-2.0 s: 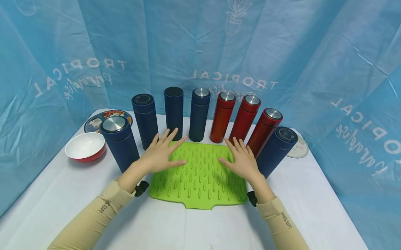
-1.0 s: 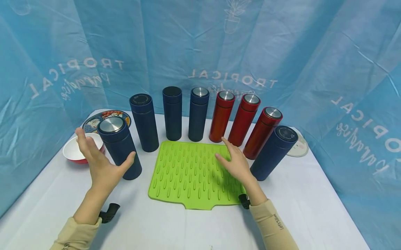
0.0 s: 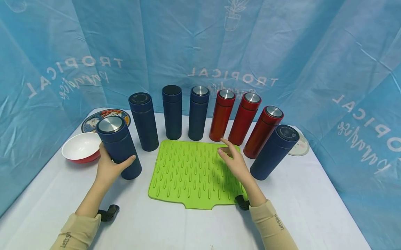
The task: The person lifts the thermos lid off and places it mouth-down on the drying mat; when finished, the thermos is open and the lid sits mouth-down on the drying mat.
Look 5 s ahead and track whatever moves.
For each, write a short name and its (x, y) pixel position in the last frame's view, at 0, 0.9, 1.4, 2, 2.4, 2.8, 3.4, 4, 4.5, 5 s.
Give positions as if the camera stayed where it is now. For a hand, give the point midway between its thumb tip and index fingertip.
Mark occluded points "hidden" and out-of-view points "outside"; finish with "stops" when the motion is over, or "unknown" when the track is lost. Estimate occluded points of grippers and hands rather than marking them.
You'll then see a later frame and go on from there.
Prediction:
navy thermos body: (122, 151) (149, 150) (157, 154) (165, 157) (173, 157) stops
navy lid with silver top: (112, 128) (164, 137) (187, 144) (202, 151) (212, 155) stops
left hand: (117, 146) (148, 149) (162, 151) (176, 155) (187, 157) stops
right hand: (215, 144) (217, 145) (218, 145) (217, 143) (212, 143) (209, 145) (207, 148) (211, 143) (210, 147) (209, 153)

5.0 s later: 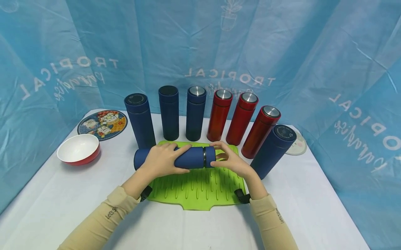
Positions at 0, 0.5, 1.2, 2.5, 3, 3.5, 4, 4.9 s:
navy thermos body: (170, 158) (170, 158) (170, 159) (158, 152) (135, 149) (123, 151) (118, 150) (117, 150)
navy lid with silver top: (211, 157) (211, 157) (210, 158) (214, 150) (213, 151) (212, 152) (211, 152) (198, 143)
left hand: (186, 158) (185, 158) (185, 159) (163, 148) (133, 139) (116, 142) (111, 141) (110, 142)
right hand: (206, 153) (209, 142) (206, 150) (210, 144) (209, 146) (208, 146) (207, 147) (195, 138)

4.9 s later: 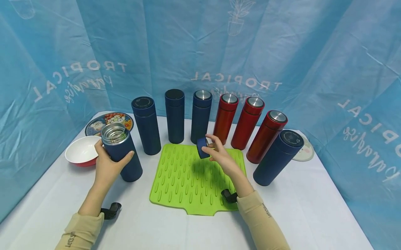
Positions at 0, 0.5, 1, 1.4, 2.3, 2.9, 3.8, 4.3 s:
navy lid with silver top: (203, 147) (188, 143) (179, 144) (174, 145) (173, 150) stops
right hand: (200, 141) (183, 140) (174, 141) (169, 143) (167, 148) (167, 146) (187, 142) (201, 143)

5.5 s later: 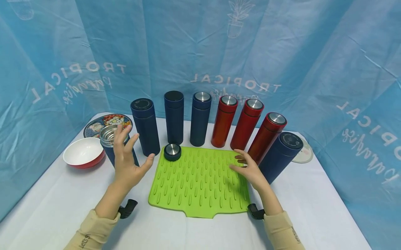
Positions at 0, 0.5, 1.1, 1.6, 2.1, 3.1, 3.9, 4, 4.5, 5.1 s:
navy thermos body: (147, 134) (147, 134) (147, 134) (147, 134) (148, 130) (155, 128) (177, 143) (176, 144) (175, 151) (178, 156)
navy lid with black top: (142, 107) (142, 107) (142, 107) (142, 107) (142, 107) (154, 104) (207, 139) (209, 140) (212, 149) (216, 156)
left hand: (143, 144) (158, 139) (149, 128) (143, 126) (141, 126) (152, 122) (182, 142) (182, 143) (185, 151) (190, 158)
right hand: (227, 158) (231, 162) (231, 167) (228, 177) (230, 177) (229, 176) (229, 175) (229, 175) (225, 158) (211, 146)

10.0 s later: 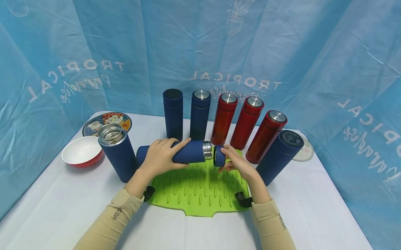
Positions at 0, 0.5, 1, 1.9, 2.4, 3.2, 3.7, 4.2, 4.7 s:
navy thermos body: (175, 153) (174, 136) (159, 126) (148, 126) stops
navy lid with black top: (219, 156) (220, 157) (219, 159) (217, 161) (217, 161) (205, 151) (197, 148) (193, 150) (191, 151)
left hand: (185, 154) (173, 135) (157, 123) (144, 120) (141, 120) (141, 121) (147, 127) (160, 128) (163, 125)
right hand: (215, 148) (216, 149) (215, 152) (213, 155) (213, 154) (201, 147) (191, 146) (187, 147) (186, 148)

